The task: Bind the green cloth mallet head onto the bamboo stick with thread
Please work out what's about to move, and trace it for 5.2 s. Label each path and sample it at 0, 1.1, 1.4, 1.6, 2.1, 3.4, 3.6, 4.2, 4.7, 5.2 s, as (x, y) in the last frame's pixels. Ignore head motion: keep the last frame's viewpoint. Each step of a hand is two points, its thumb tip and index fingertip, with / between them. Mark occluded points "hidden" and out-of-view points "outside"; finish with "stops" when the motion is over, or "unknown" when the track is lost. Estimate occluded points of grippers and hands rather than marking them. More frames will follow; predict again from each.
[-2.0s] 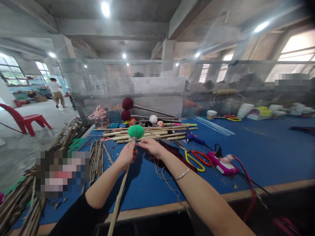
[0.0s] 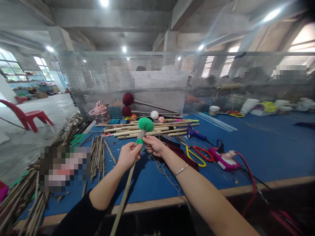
bamboo mallet with green head: (131, 172) (128, 170) (125, 174) (129, 169) (127, 170) (127, 166) (126, 169) (128, 168) (125, 170) (126, 172)
gray thread: (163, 171) (163, 170) (163, 169) (162, 167) (160, 167) (157, 163) (159, 167) (159, 164) (158, 166) (159, 167)
left hand: (143, 144)/(139, 150) (141, 144)/(141, 148) (142, 145)/(139, 146) (143, 141)/(140, 144) (139, 142)/(136, 144) (137, 139)/(136, 144) (138, 142)/(139, 147) (139, 141)/(138, 147) (139, 142)/(136, 145) (140, 146)/(136, 148)

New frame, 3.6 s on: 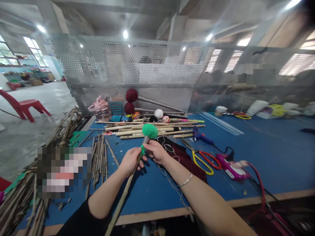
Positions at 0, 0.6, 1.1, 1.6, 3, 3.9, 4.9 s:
left hand: (144, 147)/(145, 152) (146, 147)/(144, 153) (146, 148)/(142, 150) (146, 152)/(141, 152) stops

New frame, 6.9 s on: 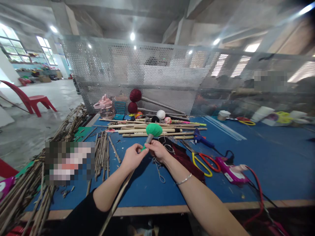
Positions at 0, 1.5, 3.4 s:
bamboo mallet with green head: (130, 176) (124, 168) (122, 165)
left hand: (147, 149)/(144, 152) (133, 137)/(134, 141) (128, 134)/(131, 136)

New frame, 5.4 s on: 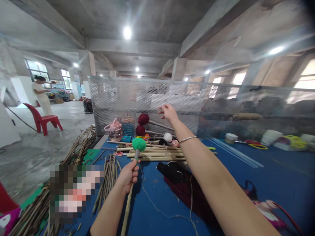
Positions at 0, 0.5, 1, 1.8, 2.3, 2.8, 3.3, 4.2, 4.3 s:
bamboo mallet with green head: (130, 192) (132, 195) (142, 198) (157, 198) (152, 204) (155, 200) (148, 213) (147, 200) (148, 202)
gray thread: (180, 216) (191, 217) (178, 217) (182, 217) (180, 214) (182, 214) (184, 216) (188, 215) (189, 215)
left hand: (137, 159)/(139, 161) (142, 160)/(144, 164) (159, 163)/(157, 167) (166, 171)/(162, 173) (162, 173)/(158, 175) (163, 173)/(162, 176) (164, 176)/(159, 175) (166, 167)/(162, 165) (166, 170)/(162, 168)
right hand: (161, 107)/(159, 109) (174, 148)/(174, 147) (158, 168)/(156, 165) (161, 167)/(162, 169) (163, 170)/(166, 171) (162, 169)/(161, 170) (164, 169)/(163, 170) (166, 161)/(166, 163) (166, 163)/(166, 165)

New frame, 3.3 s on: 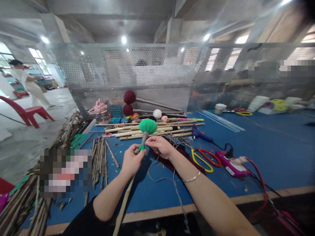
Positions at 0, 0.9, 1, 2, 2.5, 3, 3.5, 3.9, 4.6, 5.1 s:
bamboo mallet with green head: (132, 181) (130, 171) (130, 173) (129, 179) (128, 178) (128, 177) (132, 179) (130, 177) (127, 180) (133, 176)
gray thread: (164, 179) (167, 178) (168, 177) (170, 178) (171, 180) stops
left hand: (147, 149)/(143, 149) (148, 140)/(146, 140) (147, 143)/(145, 142) (144, 149)/(141, 149) (145, 149)/(142, 149) (142, 147)/(139, 146) (145, 150)/(142, 149) (143, 147)/(141, 147) (143, 150)/(141, 146) (145, 147)/(146, 150)
right hand: (147, 143)/(147, 144) (148, 135)/(150, 137) (147, 137)/(149, 139) (142, 145)/(143, 146) (141, 145)/(144, 147) (142, 144)/(146, 146) (141, 147)/(144, 149) (142, 144)/(141, 143) stops

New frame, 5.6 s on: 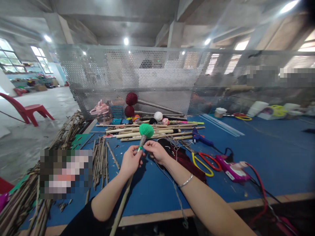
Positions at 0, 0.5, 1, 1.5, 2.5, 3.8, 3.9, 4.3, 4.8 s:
bamboo mallet with green head: (130, 181) (132, 181) (132, 179) (133, 178) (134, 185) (132, 182) (134, 180) (136, 180) (136, 178)
gray thread: (173, 184) (174, 184) (175, 185) (173, 183) (174, 191) (174, 195) (174, 194) (173, 195) (171, 194)
left hand: (144, 149)/(141, 148) (146, 149)/(143, 148) (146, 151)/(143, 148) (146, 149)/(144, 150) (149, 154)/(145, 150) (148, 153)/(143, 155) (147, 150)/(143, 154) (150, 154)/(146, 156) (145, 149)/(143, 157)

